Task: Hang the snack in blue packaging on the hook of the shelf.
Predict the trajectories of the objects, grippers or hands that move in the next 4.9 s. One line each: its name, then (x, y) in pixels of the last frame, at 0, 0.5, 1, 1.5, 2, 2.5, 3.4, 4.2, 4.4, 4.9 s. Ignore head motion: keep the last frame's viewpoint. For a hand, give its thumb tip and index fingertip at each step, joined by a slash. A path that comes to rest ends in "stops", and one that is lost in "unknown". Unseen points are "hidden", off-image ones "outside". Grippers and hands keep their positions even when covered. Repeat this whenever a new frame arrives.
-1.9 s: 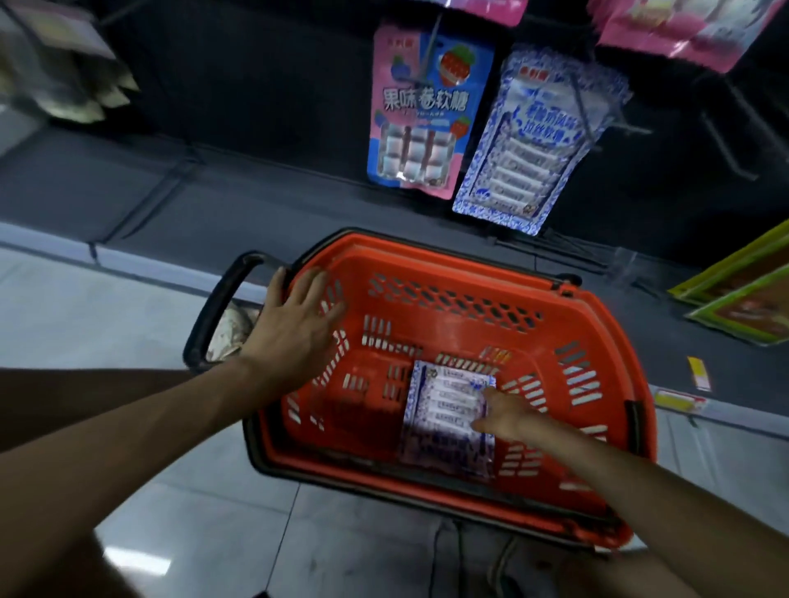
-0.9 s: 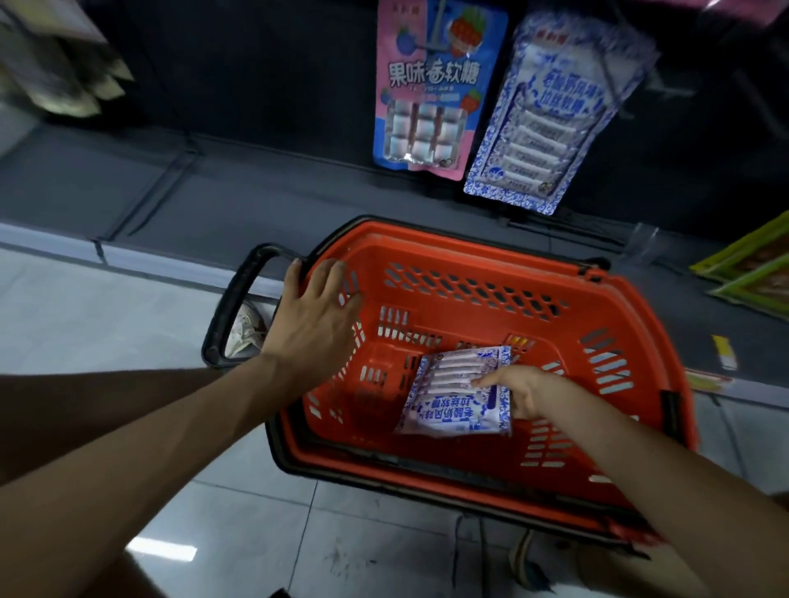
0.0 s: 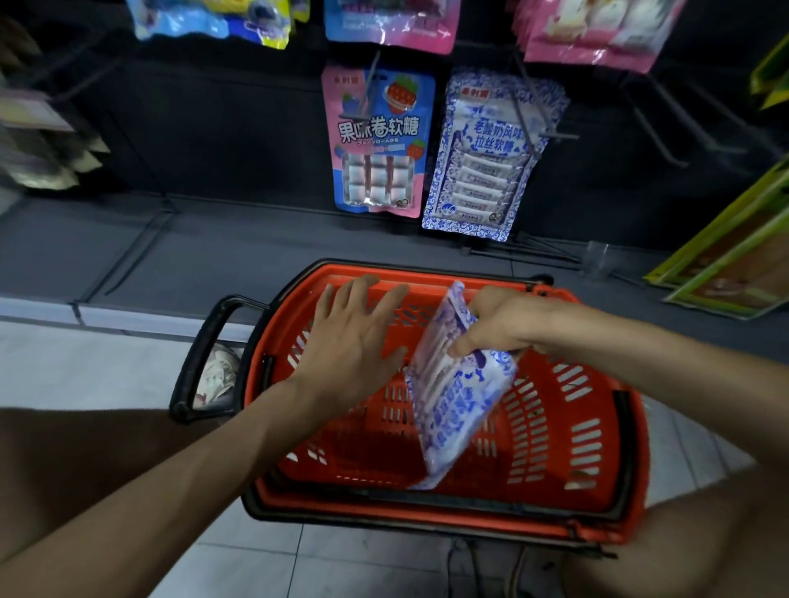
blue and white candy packet: (454, 385) (448, 345) (470, 309) (508, 293) (525, 307) (549, 271) (543, 250) (527, 249) (528, 247) (523, 221)
left hand: (402, 348)/(400, 284) (452, 358)/(427, 317) (416, 335)/(410, 329) (461, 312)/(455, 305) (485, 211)/(474, 242) (514, 148)/(488, 197) (493, 157)/(459, 193) (507, 264)/(491, 249) (487, 258)/(490, 260) (495, 216)/(454, 189)
right hand: (450, 353)/(474, 340) (453, 332)/(445, 318) (518, 277)/(531, 242) (557, 233)/(536, 239) (545, 219)/(526, 240) (591, 189)/(575, 203) (586, 169)/(578, 185) (559, 171)/(554, 194) (559, 175)/(556, 194) (530, 232)/(575, 182)

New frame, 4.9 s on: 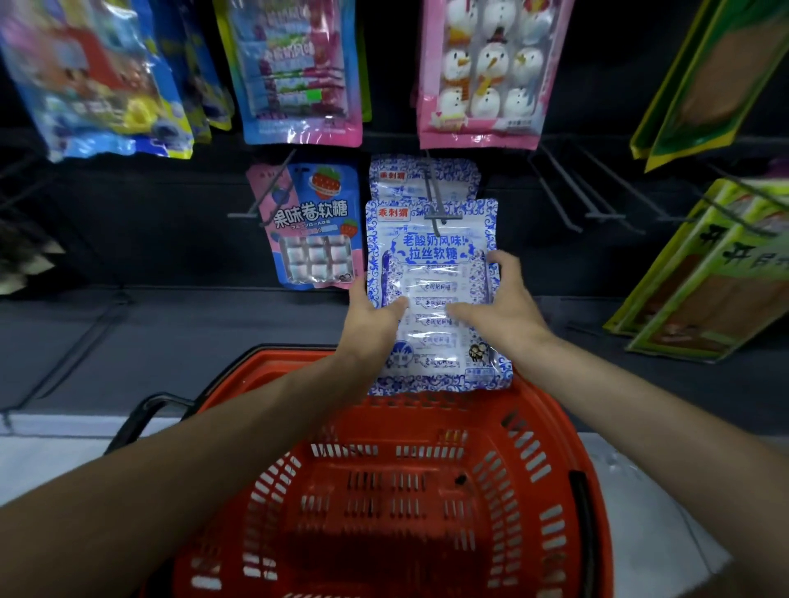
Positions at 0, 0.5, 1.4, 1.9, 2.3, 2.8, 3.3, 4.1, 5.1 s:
blue and white candy packet: (434, 296) (436, 277) (423, 239) (424, 229) (421, 229) (421, 227) (421, 227) (412, 241) (412, 241)
left hand: (408, 293)/(373, 267) (406, 275)/(369, 247) (415, 260)/(373, 231) (400, 235)/(361, 205) (396, 220)/(362, 180) (405, 241)/(367, 198) (397, 240)/(374, 231) (364, 290)/(351, 248) (79, 131)/outside
right hand: (447, 305)/(486, 252) (447, 287)/(481, 234) (449, 251)/(470, 245) (438, 234)/(482, 192) (423, 225)/(479, 183) (434, 254)/(475, 196) (440, 251)/(469, 196) (390, 298)/(426, 235) (262, 137)/outside

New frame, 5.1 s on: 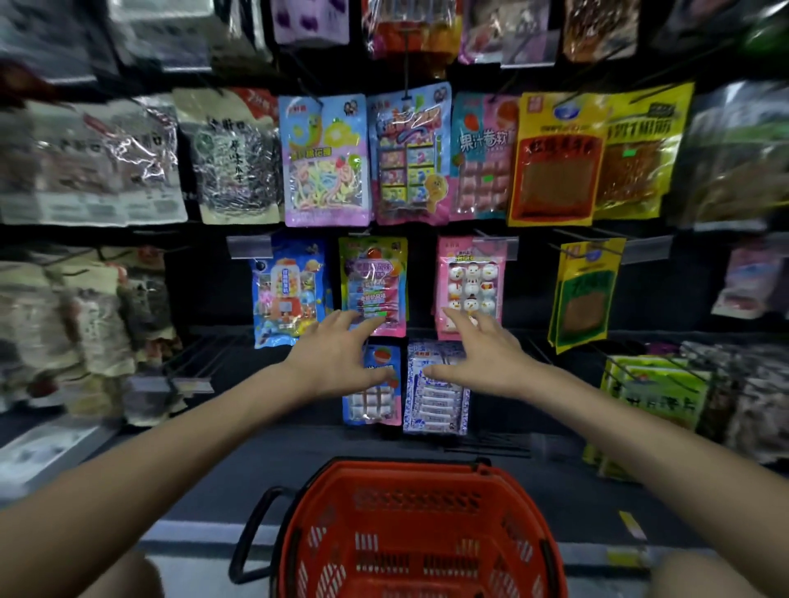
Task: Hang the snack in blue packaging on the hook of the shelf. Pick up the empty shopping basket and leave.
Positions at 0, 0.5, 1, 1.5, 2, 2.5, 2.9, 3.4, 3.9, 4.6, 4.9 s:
red shopping basket: (417, 545) (417, 545) (417, 545) outside outside outside (260, 504) outside outside outside outside
left hand: (398, 370)/(380, 313) (361, 415)/(349, 369) (337, 515)/(321, 474) (314, 538)/(298, 484) (307, 532)/(293, 499) (237, 499)/(225, 473) (82, 384)/(53, 370) outside unknown
right hand: (421, 369)/(445, 304) (429, 422)/(449, 360) (467, 528)/(489, 476) (527, 547)/(541, 524) (517, 534)/(533, 520) (471, 459)/(501, 455) (379, 347)/(393, 338) (158, 222)/(176, 217) outside outside outside

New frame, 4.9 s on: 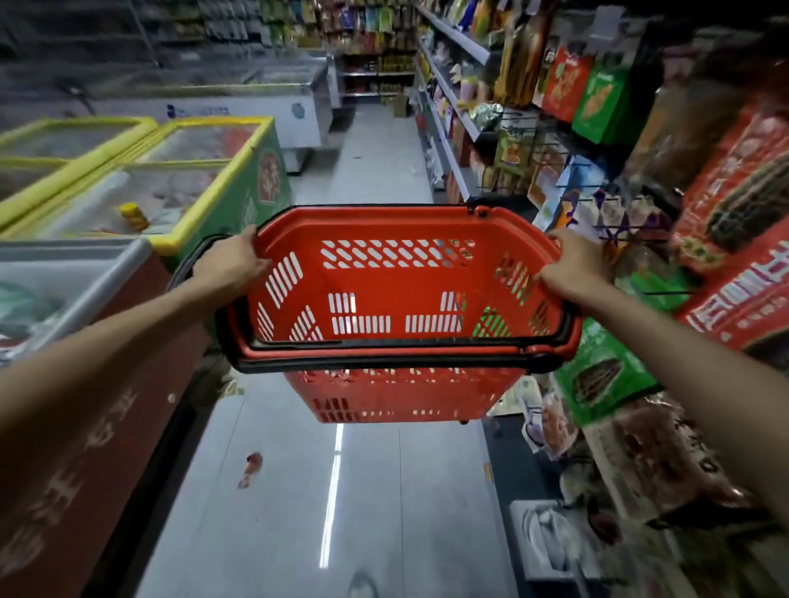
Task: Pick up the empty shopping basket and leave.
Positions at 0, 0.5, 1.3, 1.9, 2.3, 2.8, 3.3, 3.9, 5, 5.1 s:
red shopping basket: (397, 311) (372, 212) (386, 138) (370, 112) (371, 101) (373, 84) (364, 77) (374, 74) (374, 62) (375, 60)
left hand: (275, 260)/(263, 240) (283, 182)/(274, 172) (328, 122)/(317, 116) (324, 102)/(316, 97) (331, 92)/(324, 89) (339, 78)/(332, 75) (334, 71)/(329, 69) (348, 68)/(343, 66) (353, 58)/(348, 56) (355, 56)/(350, 55)
right hand: (540, 272)/(541, 241) (457, 179)/(459, 160) (443, 115)/(443, 104) (417, 95)/(416, 89) (411, 84)/(412, 77) (408, 71)/(408, 66) (395, 69)/(397, 68) (399, 65)/(405, 66) (395, 57)/(398, 56) (396, 56)/(399, 55)

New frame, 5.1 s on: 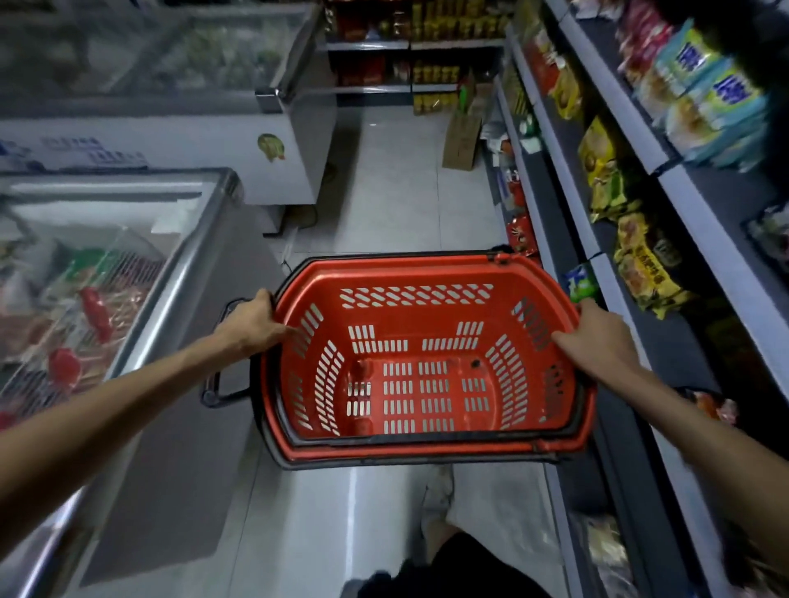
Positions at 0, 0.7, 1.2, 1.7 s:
red shopping basket: (422, 360) (416, 197) (420, 201) (420, 242)
left hand: (300, 332)/(273, 311) (340, 181)/(322, 176) (365, 195)/(351, 195) (374, 236)/(367, 234)
right hand: (553, 332)/(571, 325) (498, 175)/(510, 171) (476, 185)/(482, 182) (469, 238)/(475, 240)

